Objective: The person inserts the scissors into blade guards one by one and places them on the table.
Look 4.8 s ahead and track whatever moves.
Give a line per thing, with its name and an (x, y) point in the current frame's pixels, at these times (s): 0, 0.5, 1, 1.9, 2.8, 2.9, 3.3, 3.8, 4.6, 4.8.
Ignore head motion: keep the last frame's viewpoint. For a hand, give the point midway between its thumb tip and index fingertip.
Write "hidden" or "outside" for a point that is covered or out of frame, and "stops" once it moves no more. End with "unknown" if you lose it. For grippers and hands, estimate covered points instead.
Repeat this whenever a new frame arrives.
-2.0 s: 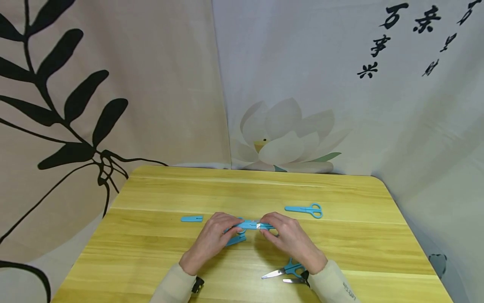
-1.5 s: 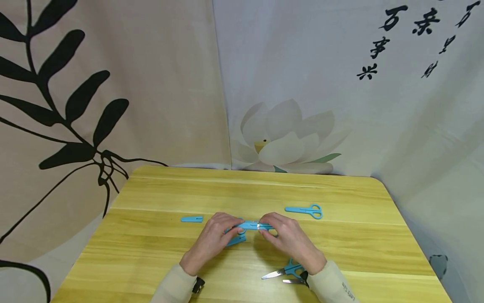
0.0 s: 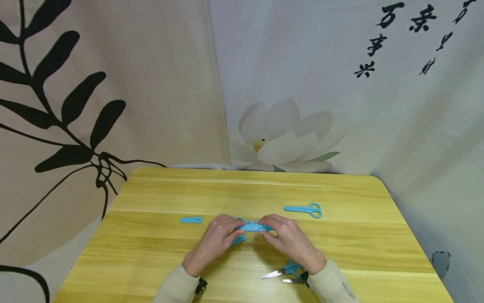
blue-handled scissors: (264, 228) (274, 230) (303, 227) (309, 228) stops
blue blade guard: (250, 227) (260, 229) (291, 227) (295, 227) stops
left hand: (241, 229) (251, 230) (229, 223) (223, 223) (206, 224) (203, 224) (193, 220) stops
right hand: (254, 229) (270, 230) (300, 229) (303, 229) (304, 229) (302, 231) (295, 237) (289, 252) (280, 269) (280, 268)

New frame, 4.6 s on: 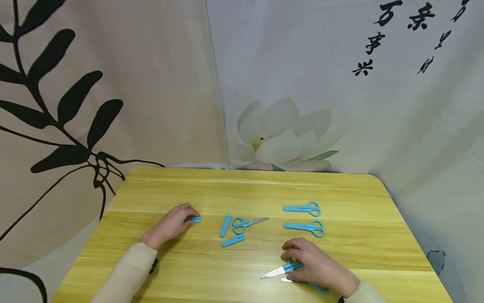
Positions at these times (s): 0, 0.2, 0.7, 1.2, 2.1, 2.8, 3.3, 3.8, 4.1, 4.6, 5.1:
blue-handled scissors: (284, 268) (284, 269) (285, 267) (286, 262) (280, 244) (271, 235) (269, 228) (267, 227) stops
blue blade guard: (194, 220) (193, 219) (193, 219) (193, 220) (200, 219) (212, 222) (221, 226) (228, 228) (231, 228) stops
right hand: (279, 268) (279, 267) (280, 264) (281, 263) (277, 245) (268, 235) (266, 230) stops

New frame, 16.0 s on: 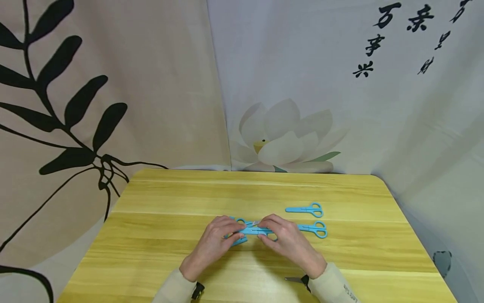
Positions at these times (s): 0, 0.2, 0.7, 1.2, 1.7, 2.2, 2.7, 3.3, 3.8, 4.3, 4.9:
blue-handled scissors: (259, 231) (260, 231) (284, 229) (307, 237) (310, 248) stops
blue blade guard: (247, 231) (247, 232) (270, 229) (294, 236) (298, 249) stops
left hand: (241, 233) (243, 235) (238, 228) (221, 224) (219, 224) (217, 224) (217, 225) (220, 228) (222, 228) (221, 227) (223, 223)
right hand: (253, 232) (256, 233) (280, 232) (303, 238) (306, 250) (305, 252) (305, 252) (313, 255) (305, 278) stops

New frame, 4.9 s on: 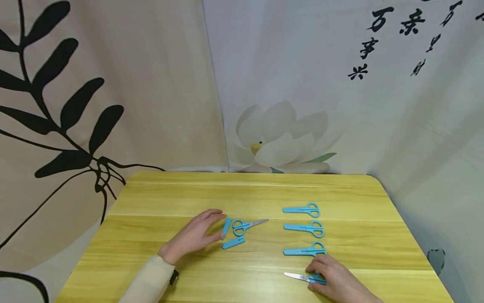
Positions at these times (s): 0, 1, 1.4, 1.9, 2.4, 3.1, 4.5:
blue-handled scissors: (309, 279) (311, 275) (311, 269) (310, 268) (310, 268) (307, 258) (286, 241)
blue blade guard: (226, 228) (228, 227) (227, 226) (223, 221) (223, 220) (222, 217) (220, 215)
right hand: (302, 280) (307, 276) (307, 271) (306, 270) (306, 270) (304, 260) (282, 243)

